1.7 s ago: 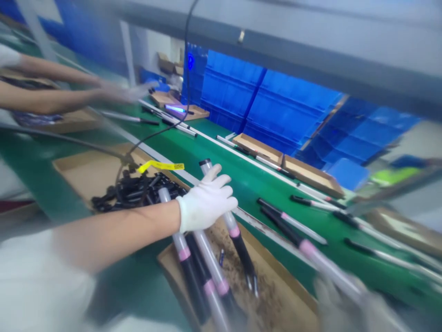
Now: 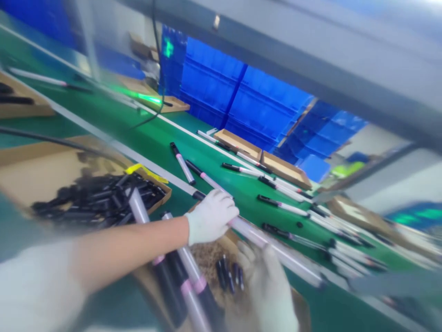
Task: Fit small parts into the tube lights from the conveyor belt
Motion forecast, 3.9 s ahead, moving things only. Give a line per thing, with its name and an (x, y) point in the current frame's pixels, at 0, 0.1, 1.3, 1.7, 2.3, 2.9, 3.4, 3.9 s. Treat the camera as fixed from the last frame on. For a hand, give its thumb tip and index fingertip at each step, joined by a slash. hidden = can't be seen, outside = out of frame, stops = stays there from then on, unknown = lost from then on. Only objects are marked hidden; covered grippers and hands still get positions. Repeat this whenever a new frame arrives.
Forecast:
clear tube light with black handle, pink ring and black cap: (256, 236) (256, 218) (160, 157) stops
tube light with black handle and pink ring: (195, 275) (195, 275) hidden hidden (239, 211) (191, 155) stops
bunch of tube lights with black handles: (352, 265) (352, 265) (352, 265) (352, 265) (352, 265) (245, 200) (234, 198) (229, 195)
small black plastic part: hidden hidden hidden hidden (325, 248) (325, 248) (325, 248) (264, 212)
left hand: (230, 224)/(237, 214) (232, 205)/(232, 203) (194, 278)/(194, 273) (201, 227)/(212, 216) (217, 210)/(221, 208) (239, 205)/(238, 211) (237, 194)/(237, 201) (228, 187)/(226, 190)

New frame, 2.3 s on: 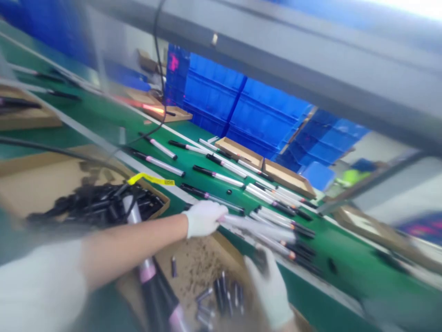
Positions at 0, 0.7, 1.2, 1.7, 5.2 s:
tube light with black handle and pink ring: (238, 223) (190, 165) (190, 165) (190, 165) hidden
bunch of tube lights with black handles: (280, 246) (244, 213) (229, 213) (226, 211) (209, 204)
small black plastic part: (332, 266) (332, 266) (332, 266) (266, 223) hidden
left hand: (216, 222)/(220, 220) (239, 216)/(239, 223) (237, 205)/(237, 212) (228, 197)/(226, 200) (220, 222)/(214, 211)
right hand: (254, 257)/(260, 244) (246, 228)/(253, 214) (222, 212)/(225, 212) (261, 221)/(263, 220) unknown

